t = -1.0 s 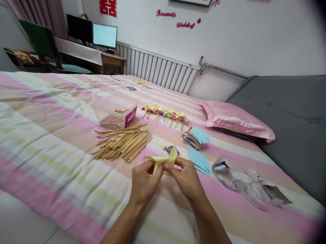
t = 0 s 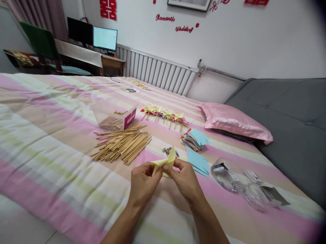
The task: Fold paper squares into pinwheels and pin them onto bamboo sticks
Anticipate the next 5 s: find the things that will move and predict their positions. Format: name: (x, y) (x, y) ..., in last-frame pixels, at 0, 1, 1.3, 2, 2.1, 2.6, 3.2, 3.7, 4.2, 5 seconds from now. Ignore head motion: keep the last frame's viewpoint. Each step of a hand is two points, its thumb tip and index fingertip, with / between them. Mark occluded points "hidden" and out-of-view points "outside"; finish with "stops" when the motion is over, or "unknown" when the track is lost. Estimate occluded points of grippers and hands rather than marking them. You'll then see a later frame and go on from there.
yellow paper pinwheel: (165, 163) (167, 165) (169, 162) (182, 156) (182, 155) (184, 156) (182, 156) (181, 156) (181, 155) (218, 151)
left hand: (163, 168)/(164, 171) (165, 169)/(164, 170) (163, 166)/(163, 166) (137, 152)/(137, 149) (135, 151)/(135, 149) (121, 151)/(121, 146) (132, 152)/(130, 155) (130, 152)/(129, 155) (129, 153)/(128, 157) (178, 163)/(177, 167)
right hand: (163, 166)/(160, 162) (165, 167)/(161, 163) (167, 161)/(165, 160) (181, 153)/(178, 152) (181, 154)/(178, 152) (184, 155)/(181, 152) (182, 155)/(178, 153) (180, 155)/(176, 152) (181, 155)/(177, 152) (219, 149)/(214, 148)

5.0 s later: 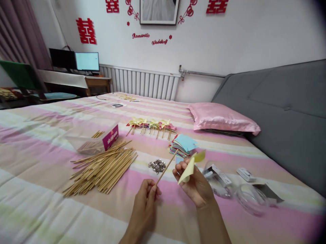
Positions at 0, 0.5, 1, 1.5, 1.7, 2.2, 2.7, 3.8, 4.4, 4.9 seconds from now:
yellow paper pinwheel: (191, 166) (180, 172) (181, 172) (177, 174) (168, 176) (166, 178) (168, 179) (168, 178) (167, 175) (155, 163)
bamboo stick: (166, 169) (168, 177) (168, 177) (166, 181) (160, 184) (158, 184) (158, 185) (158, 186) (156, 188) (151, 182)
left hand: (157, 184)/(157, 189) (156, 191)/(160, 194) (156, 190)/(159, 195) (157, 193)/(160, 198) (156, 194)/(161, 196) (154, 195)/(160, 194) (154, 196)/(159, 195) (151, 198)/(157, 193) (151, 195)/(157, 194) (148, 187)/(155, 194)
right hand: (190, 164)/(188, 162) (181, 167)/(181, 167) (182, 167)/(182, 166) (176, 169)/(175, 169) (167, 172)/(168, 173) (167, 172)/(166, 174) (167, 173)/(167, 175) (168, 176)/(168, 173) (166, 172)/(165, 166) (162, 169)/(161, 161)

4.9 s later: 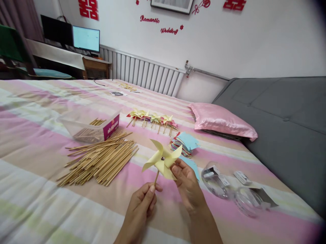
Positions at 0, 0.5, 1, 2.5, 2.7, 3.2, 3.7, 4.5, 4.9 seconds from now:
yellow paper pinwheel: (162, 159) (159, 157) (155, 155) (170, 159) (167, 156) (159, 154) (165, 157) (163, 155) (159, 153)
left hand: (155, 184)/(160, 190) (152, 182)/(158, 189) (151, 182)/(156, 187) (161, 189)/(163, 188) (160, 187)/(163, 186) (156, 184)/(160, 187) (160, 186)/(164, 191) (157, 184)/(161, 188) (154, 183)/(157, 199)
right hand: (173, 166)/(170, 158) (171, 166)/(170, 162) (175, 163)/(173, 158) (168, 166)/(168, 168) (165, 168)/(166, 167) (170, 164)/(169, 160) (173, 163)/(169, 164) (176, 161)/(176, 158) (153, 176)/(153, 179)

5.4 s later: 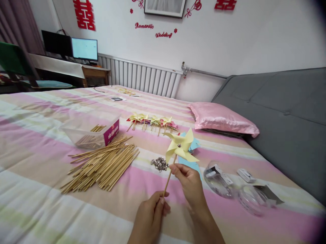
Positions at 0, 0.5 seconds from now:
yellow paper pinwheel: (179, 146) (160, 140)
bamboo stick: (170, 175) (158, 167)
left hand: (165, 196)/(170, 197) (160, 192)/(163, 204)
right hand: (170, 165)/(169, 168) (155, 183)/(154, 187)

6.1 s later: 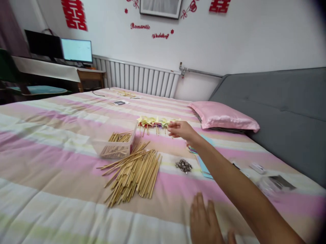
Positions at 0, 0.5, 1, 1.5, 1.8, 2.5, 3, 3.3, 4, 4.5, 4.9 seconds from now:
light blue paper square: (205, 167) (205, 167) (205, 167) (205, 167) (205, 167) (205, 167) (205, 167) (208, 161) (200, 157) (195, 170) (192, 169)
left hand: (226, 229)/(212, 200) (200, 199)/(188, 182) (203, 164)/(189, 152) (197, 155)/(191, 155) (198, 156)/(194, 159) (200, 159)/(195, 162) (200, 160)/(195, 163) (199, 160)/(194, 162) (189, 151)/(199, 160) (207, 164)/(202, 163) (201, 161)/(198, 161)
right hand: (168, 129)/(168, 127) (204, 165)/(202, 159) (220, 170)/(212, 160) (218, 168)/(214, 161) (216, 169)/(213, 162) (218, 169)/(214, 161) (217, 168)/(214, 161) (218, 167)/(213, 162) (217, 155)/(214, 155) (208, 164)/(205, 166) (209, 169)/(205, 168)

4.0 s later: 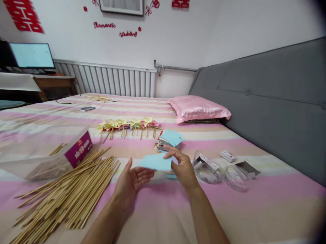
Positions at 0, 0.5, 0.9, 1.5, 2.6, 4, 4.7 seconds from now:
light blue paper square: (157, 162) (150, 178) (147, 178) (146, 173) (152, 173) (158, 162) (146, 160)
left hand: (135, 158)/(149, 167) (150, 172)/(152, 170) (147, 169)/(149, 169) (147, 168)/(150, 169) (133, 159)/(149, 163) (132, 159)/(146, 158) (141, 163)/(147, 160)
right hand: (166, 158)/(164, 158) (157, 171)/(153, 174) (158, 177)/(153, 177) (155, 167)/(152, 168) (164, 174)/(158, 177) (164, 159)/(166, 159) (150, 165)/(153, 164)

